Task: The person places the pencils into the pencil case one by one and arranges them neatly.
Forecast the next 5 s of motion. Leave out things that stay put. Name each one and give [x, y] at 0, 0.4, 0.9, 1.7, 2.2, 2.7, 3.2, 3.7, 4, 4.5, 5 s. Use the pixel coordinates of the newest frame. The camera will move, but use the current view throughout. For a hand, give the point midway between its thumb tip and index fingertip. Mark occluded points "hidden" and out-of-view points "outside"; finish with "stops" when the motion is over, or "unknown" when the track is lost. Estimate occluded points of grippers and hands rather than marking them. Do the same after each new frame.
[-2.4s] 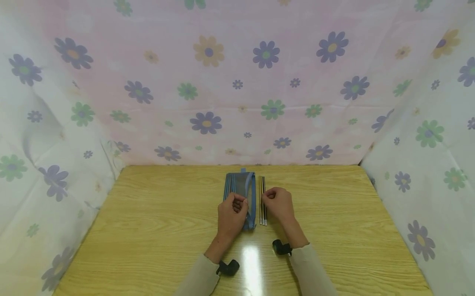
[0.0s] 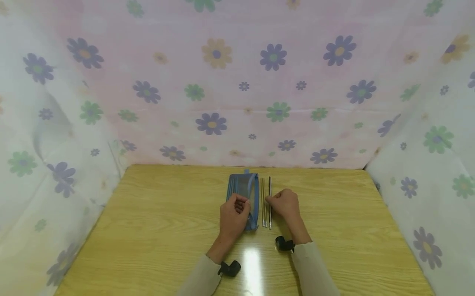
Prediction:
black pencil: [270, 202] [271, 201] [264, 201] [257, 201] [257, 200] [254, 201] hidden hidden hidden hidden hidden
right hand: [267, 203] [267, 202] [261, 200] [253, 198] [252, 197] [251, 197] [249, 198] [251, 197] [252, 196] [261, 201] [263, 202]

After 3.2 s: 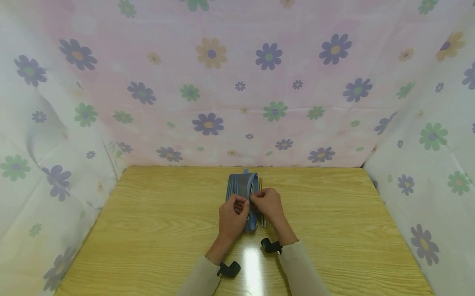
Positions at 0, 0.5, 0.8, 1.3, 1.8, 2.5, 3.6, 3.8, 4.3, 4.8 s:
yellow and black striped pencil: [263, 201] [263, 201] [263, 201] [263, 201] [263, 202] [264, 200] [258, 202] [257, 202] [254, 202] [253, 201]
right hand: [247, 198] [249, 197] [250, 196] [259, 201] [261, 202] [260, 203] [254, 205] [253, 204] [251, 201] [250, 200]

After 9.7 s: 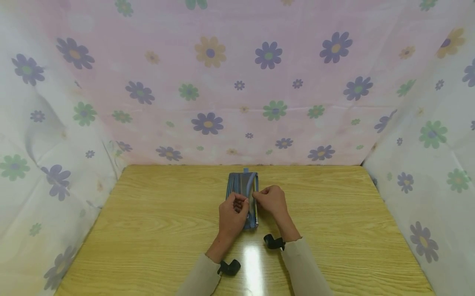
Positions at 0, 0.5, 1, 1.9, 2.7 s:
left hand: [243, 200] [243, 200] [244, 200] [247, 201] [255, 202]
right hand: [251, 198] [250, 197] [249, 198] [262, 196] [272, 199]

